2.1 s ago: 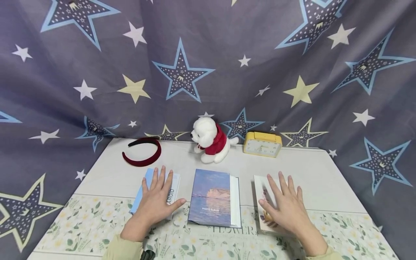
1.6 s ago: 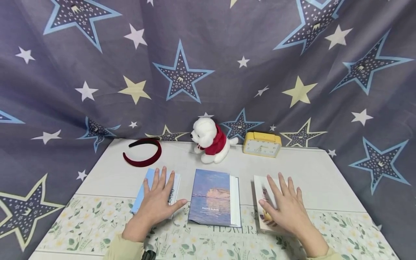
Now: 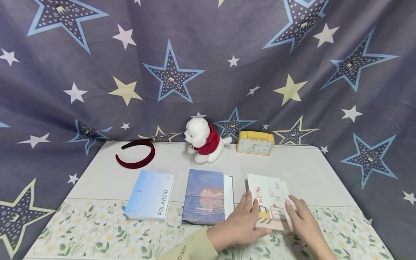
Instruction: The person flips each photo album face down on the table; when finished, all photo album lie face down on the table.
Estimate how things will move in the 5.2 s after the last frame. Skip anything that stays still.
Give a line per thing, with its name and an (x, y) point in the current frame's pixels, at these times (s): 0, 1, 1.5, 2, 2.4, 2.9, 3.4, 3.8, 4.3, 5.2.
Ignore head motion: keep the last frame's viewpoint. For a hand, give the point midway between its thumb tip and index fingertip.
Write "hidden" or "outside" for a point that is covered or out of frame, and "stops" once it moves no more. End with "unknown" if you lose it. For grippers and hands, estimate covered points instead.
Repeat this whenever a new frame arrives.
white photo album with cartoon room cover: (268, 201) (265, 202) (265, 201) (265, 200) (266, 199) (266, 198) (262, 194) (261, 193) (260, 194) (268, 198)
left hand: (259, 213) (253, 213) (251, 211) (251, 207) (255, 200) (262, 198) (266, 199) (265, 196) (264, 192) (253, 199)
right hand: (283, 196) (298, 192) (299, 193) (300, 193) (295, 194) (280, 194) (266, 192) (265, 188) (265, 195) (276, 200)

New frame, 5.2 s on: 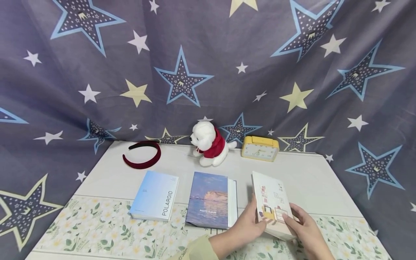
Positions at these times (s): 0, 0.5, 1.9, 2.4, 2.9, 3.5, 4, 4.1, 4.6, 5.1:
white photo album with cartoon room cover: (272, 203) (269, 205) (263, 207) stops
left hand: (257, 203) (251, 210) (251, 219) (248, 217) (232, 206) (210, 200) (207, 203) (206, 203) (203, 197) (202, 197)
right hand: (280, 206) (280, 205) (272, 204) (269, 203) (256, 199) (230, 200) (221, 203) (222, 201) (228, 197) (227, 198)

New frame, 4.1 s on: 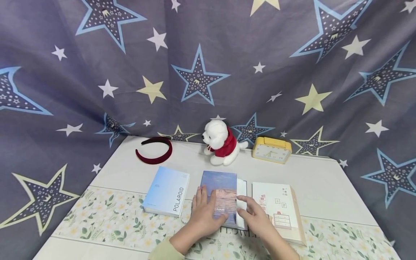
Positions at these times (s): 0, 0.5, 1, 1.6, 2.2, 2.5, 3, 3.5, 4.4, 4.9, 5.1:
dark blue photo album with sea cliff painting: (220, 199) (219, 197) (219, 197) (218, 197) (219, 197) (218, 196) (217, 193) (217, 192) (222, 190) stops
right hand: (233, 201) (239, 197) (238, 197) (243, 194) (250, 190) (248, 187) (234, 191) (226, 192) (222, 194) (225, 192) (226, 193)

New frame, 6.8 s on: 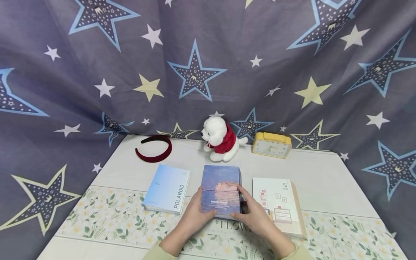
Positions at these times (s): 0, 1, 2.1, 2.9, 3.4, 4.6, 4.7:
left hand: (207, 195) (201, 201) (172, 187) (162, 189) stops
right hand: (229, 197) (224, 194) (210, 196) (177, 201) (174, 198) (179, 194) (179, 194)

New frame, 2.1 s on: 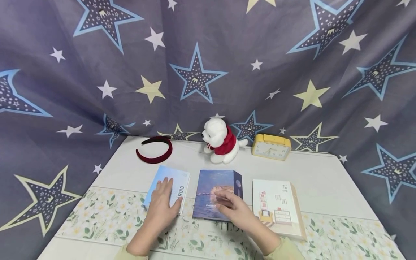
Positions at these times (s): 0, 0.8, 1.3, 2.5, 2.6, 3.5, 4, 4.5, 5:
light blue Polaroid photo album: (166, 190) (166, 190) (168, 189) (170, 189) (170, 189) (171, 189) (171, 187) (173, 186) (173, 184)
left hand: (173, 188) (163, 190) (164, 191) (162, 191) (162, 191) (164, 192) (169, 190) (171, 188) (169, 185)
right hand: (211, 197) (178, 202) (175, 199) (180, 195) (180, 195) (181, 193) (184, 192) (185, 190) (176, 191)

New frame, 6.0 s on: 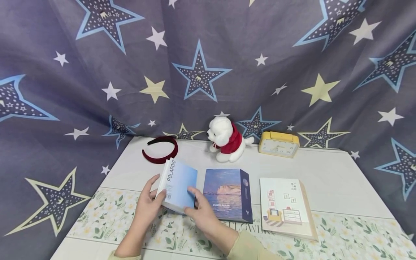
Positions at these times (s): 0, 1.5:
left hand: (159, 181) (165, 196)
right hand: (182, 196) (176, 205)

